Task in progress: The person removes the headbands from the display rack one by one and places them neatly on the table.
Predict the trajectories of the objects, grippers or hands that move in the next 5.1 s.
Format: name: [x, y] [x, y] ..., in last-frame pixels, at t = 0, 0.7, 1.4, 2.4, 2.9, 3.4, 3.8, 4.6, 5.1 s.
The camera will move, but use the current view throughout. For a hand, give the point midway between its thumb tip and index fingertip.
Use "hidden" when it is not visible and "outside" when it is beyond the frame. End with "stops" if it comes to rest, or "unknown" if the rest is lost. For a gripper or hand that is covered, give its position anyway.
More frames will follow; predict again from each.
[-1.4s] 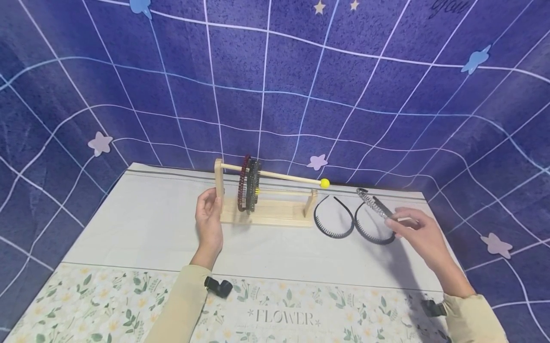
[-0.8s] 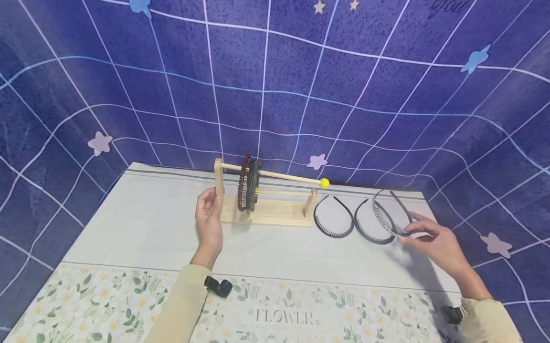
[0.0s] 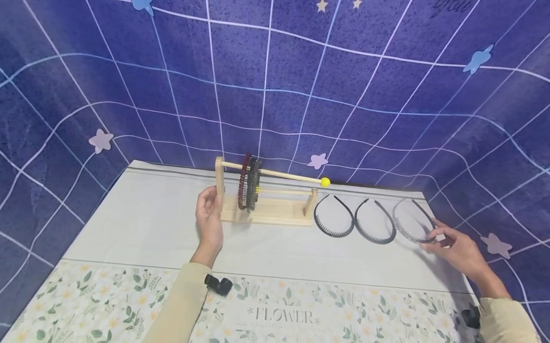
right hand: [418, 242] [422, 247] [421, 249] [409, 236] [395, 231] [383, 228] [372, 224] [329, 219] [302, 213]

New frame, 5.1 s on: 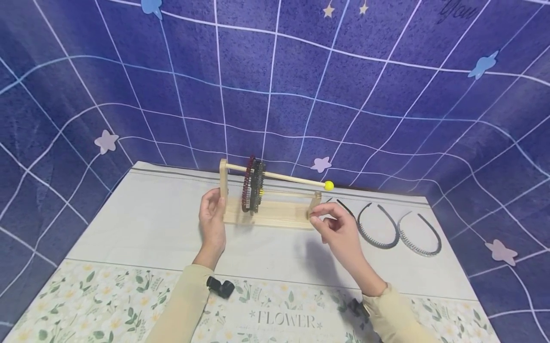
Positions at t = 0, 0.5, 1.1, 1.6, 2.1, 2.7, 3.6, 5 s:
dark gray toothed headband: [260, 186] [260, 186] [260, 186] [260, 184] [270, 185] [285, 177] [312, 167] [348, 183]
right hand: [306, 216] [270, 207] [253, 194] [251, 195] [262, 193] [280, 185] [311, 176] [349, 194]

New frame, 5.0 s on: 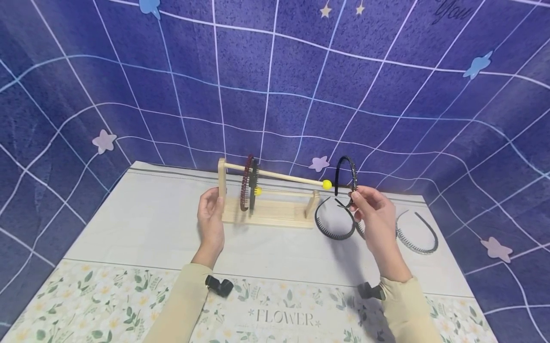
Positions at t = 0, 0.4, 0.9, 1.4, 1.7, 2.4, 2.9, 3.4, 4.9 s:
dark gray toothed headband: [345, 182] [349, 194] [347, 212] [339, 235] [339, 248] [337, 269] [337, 272] stops
right hand: [347, 192] [350, 209] [352, 231] [352, 257] [351, 271] [347, 293] [346, 297] [344, 288] [302, 224]

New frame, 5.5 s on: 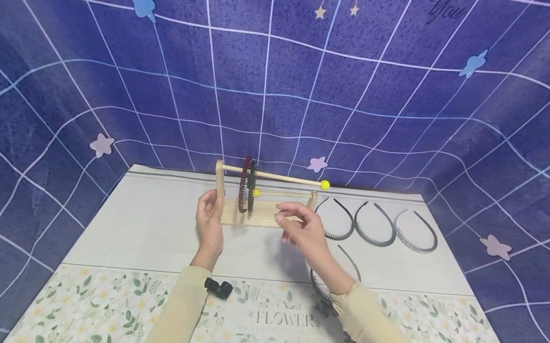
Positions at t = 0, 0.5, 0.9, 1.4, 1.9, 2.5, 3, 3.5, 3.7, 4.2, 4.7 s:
black toothed headband: [252, 186] [252, 186] [252, 186] [252, 186] [253, 186] [260, 183] [270, 177] [279, 172] [283, 170] [297, 167] [315, 167]
right hand: [272, 213] [256, 199] [245, 193] [242, 192] [244, 192] [251, 189] [263, 182] [273, 178] [277, 175] [293, 174] [312, 175]

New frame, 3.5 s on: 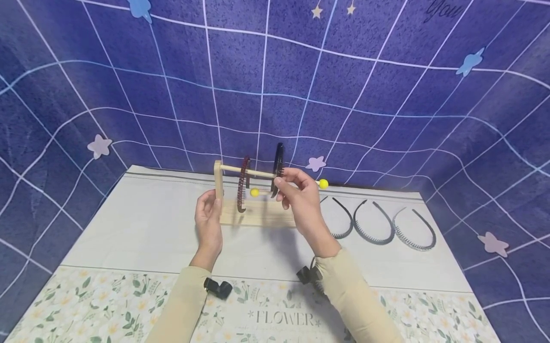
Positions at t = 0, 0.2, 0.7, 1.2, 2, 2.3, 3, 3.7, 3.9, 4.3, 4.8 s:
black toothed headband: [278, 171] [282, 169] [296, 166] [314, 167] [338, 172] [341, 173] [357, 190] [370, 209] [368, 219] [370, 230] [375, 248]
right hand: [271, 178] [275, 175] [291, 174] [310, 175] [334, 179] [337, 185] [354, 204] [372, 225] [372, 235] [371, 255] [383, 272]

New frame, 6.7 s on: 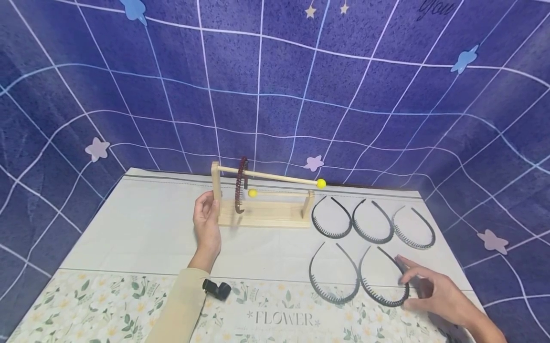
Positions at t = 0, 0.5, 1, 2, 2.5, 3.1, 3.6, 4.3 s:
right hand: [396, 293] [390, 282] [365, 263] [302, 226] [272, 213] [248, 200] [233, 193] [230, 196]

